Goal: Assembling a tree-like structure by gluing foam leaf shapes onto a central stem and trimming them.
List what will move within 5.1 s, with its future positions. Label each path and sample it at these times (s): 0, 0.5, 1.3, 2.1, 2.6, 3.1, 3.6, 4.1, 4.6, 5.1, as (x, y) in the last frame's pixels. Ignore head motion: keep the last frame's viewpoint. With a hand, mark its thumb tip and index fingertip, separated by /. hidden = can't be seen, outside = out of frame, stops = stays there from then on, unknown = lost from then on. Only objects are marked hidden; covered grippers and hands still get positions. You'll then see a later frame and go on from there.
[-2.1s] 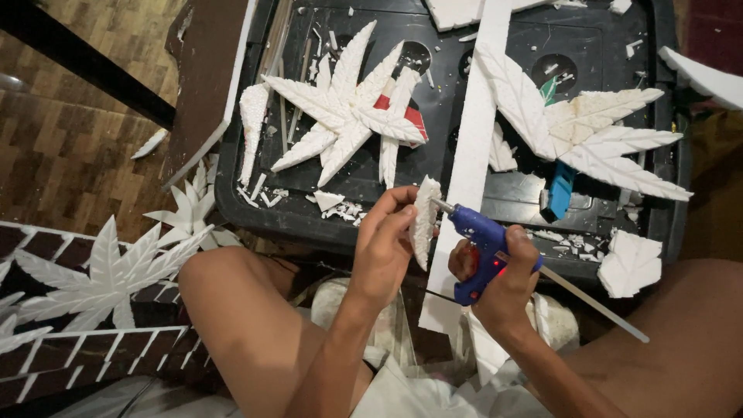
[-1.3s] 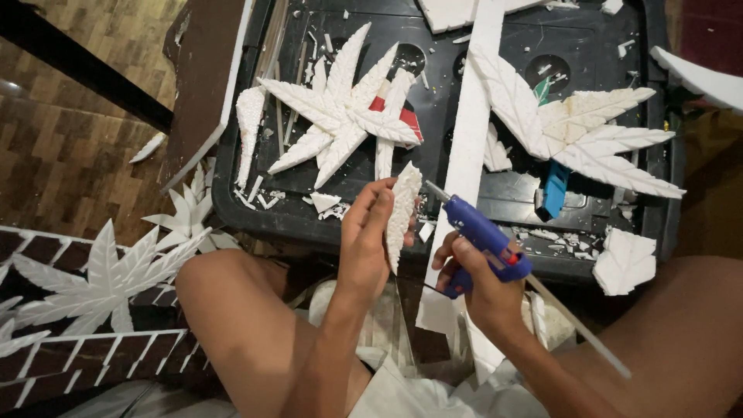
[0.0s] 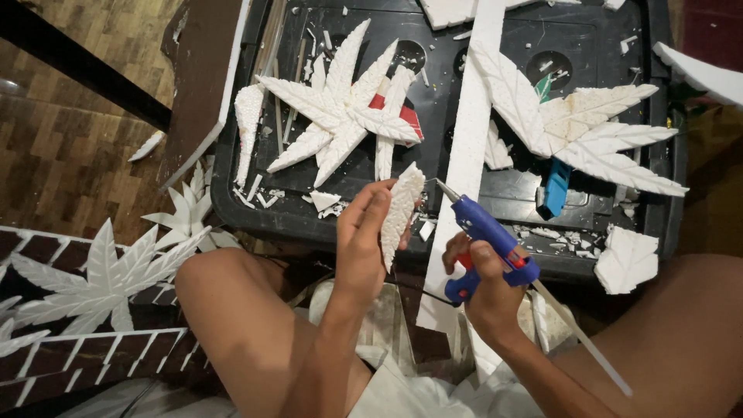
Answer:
blue hot glue gun: (488, 238) (484, 243) (487, 242) (489, 239) (483, 239) (490, 237) (479, 244) (487, 243) (330, 174) (249, 149)
small narrow foam leaflet: (401, 214) (415, 214) (405, 213) (415, 215) (418, 213) (418, 211) (417, 212) (409, 211) (178, 210) (115, 235)
star-shaped white foam leaf: (341, 110) (341, 110) (341, 110) (341, 110) (341, 110) (341, 110) (341, 110) (341, 110) (341, 110) (315, 118)
left hand: (383, 192)/(405, 186) (402, 196)/(416, 190) (389, 198)/(407, 186) (401, 202)/(418, 192) (409, 205)/(419, 192) (408, 204)/(417, 190) (405, 202)/(418, 190) (389, 198)/(408, 187) (124, 211)/(157, 181) (54, 243)/(91, 211)
right hand: (480, 239)/(464, 259) (517, 246)/(460, 256) (513, 239)/(471, 237) (513, 235)/(477, 239) (506, 242)/(463, 245) (511, 236)/(473, 236) (499, 250)/(460, 242) (506, 240)/(470, 249) (325, 180)/(320, 180) (239, 156)/(250, 167)

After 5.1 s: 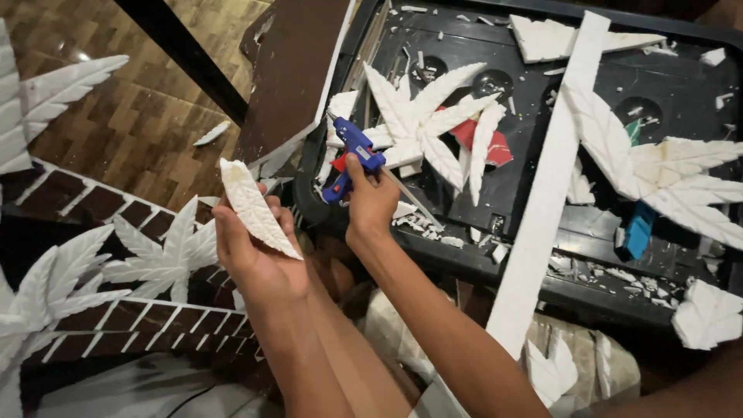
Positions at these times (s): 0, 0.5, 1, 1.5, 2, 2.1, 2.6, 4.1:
small narrow foam leaflet: (254, 211) (256, 213) (322, 201) (500, 243) (630, 283) (676, 283) (727, 299) outside
large foam leaf cluster with green piece: (662, 174) (662, 174) (662, 174) (662, 174) (662, 174) (662, 174) (666, 175) outside
left hand: (212, 210)/(235, 185) (212, 211)/(237, 185) (295, 196)/(315, 180) (487, 229)/(499, 221) (613, 272)/(609, 274) (626, 252)/(615, 248) (644, 157)/(616, 173) (682, 255)/(668, 262)
right hand: (349, 154)/(353, 165) (350, 165)/(355, 168) (406, 233)/(396, 219) (614, 262)/(603, 256) (631, 304)/(634, 289) (678, 305)/(683, 288) (734, 317)/(733, 298) outside

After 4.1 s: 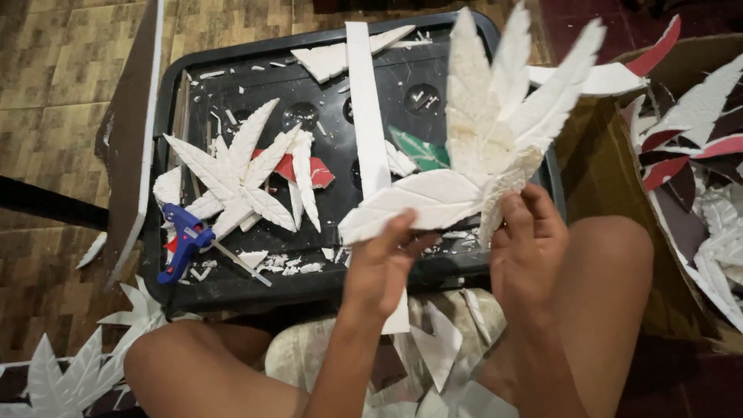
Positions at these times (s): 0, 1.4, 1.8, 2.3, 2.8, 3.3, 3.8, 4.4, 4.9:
small narrow foam leaflet: (497, 203) (450, 216) (433, 228) (428, 230) (417, 234) (414, 234) (419, 232) (420, 241) (422, 260)
large foam leaf cluster with green piece: (482, 151) (434, 111) (452, 108) (454, 109) (454, 113) (456, 117) (445, 112) (441, 128) (412, 131)
left hand: (416, 213)/(418, 221) (351, 214)/(347, 185) (347, 211)/(338, 179) (345, 211)/(337, 179) (346, 209)/(338, 179) (348, 208)/(342, 181) (351, 211)/(346, 189) (357, 211)/(357, 192) (384, 230)/(378, 191)
right hand: (513, 196)/(508, 187) (448, 230)/(462, 209) (436, 232)/(446, 208) (430, 231)/(438, 207) (422, 235)/(433, 210) (418, 238)/(432, 211) (418, 240)/(433, 208) (415, 238)/(441, 201) (404, 288)/(436, 226)

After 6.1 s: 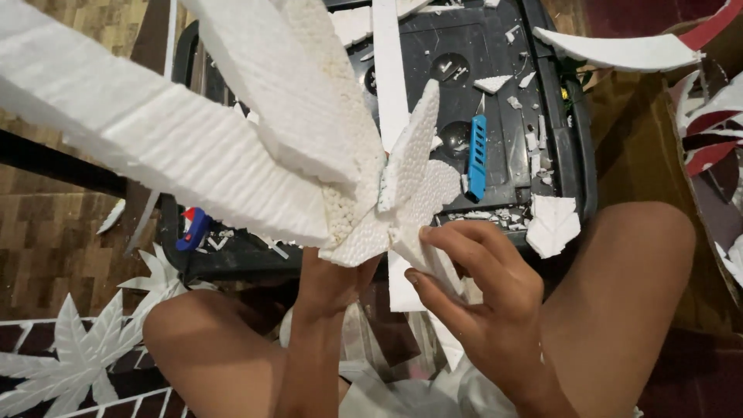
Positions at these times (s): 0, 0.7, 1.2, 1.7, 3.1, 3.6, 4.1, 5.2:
small narrow foam leaflet: (427, 255) (443, 248) (438, 235) (444, 240) (399, 277) (399, 232) (423, 218) (390, 213)
large foam leaf cluster with green piece: (331, 168) (332, 166) (343, 173) (342, 175) (444, 168) (489, 171) (502, 176) (480, 174)
left hand: (364, 242)/(352, 185) (380, 242)/(358, 192) (387, 232)/(391, 227) (395, 233)/(394, 210) (418, 224)/(389, 184) (342, 189)/(329, 168) (414, 230)/(412, 213) (378, 219)/(379, 206)
right hand: (414, 281)/(426, 237) (422, 269)/(434, 215) (440, 261)/(432, 218) (436, 260)/(434, 214) (440, 245)/(427, 252) (462, 212)/(449, 217) (468, 202)/(454, 226) (479, 209)/(469, 202)

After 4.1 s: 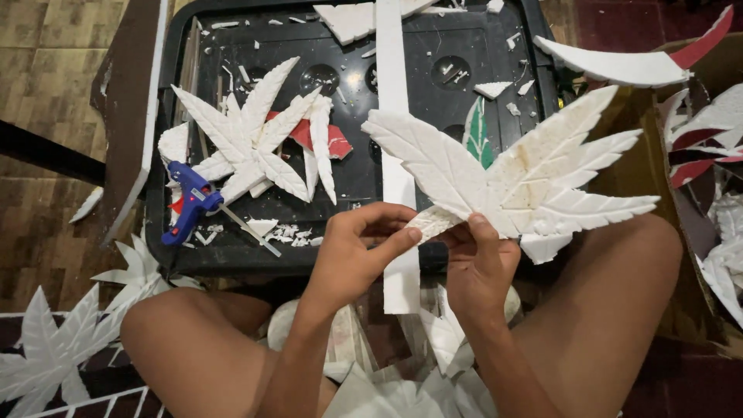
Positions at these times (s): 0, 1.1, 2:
small narrow foam leaflet: (427, 224) (393, 218) (370, 216)
large foam leaf cluster with green piece: (511, 186) (488, 183) (483, 184)
left hand: (419, 237)/(415, 218) (381, 223)/(380, 208) (333, 198)/(368, 190)
right hand: (475, 211)/(459, 234) (485, 218)/(475, 210) (479, 219)/(470, 212)

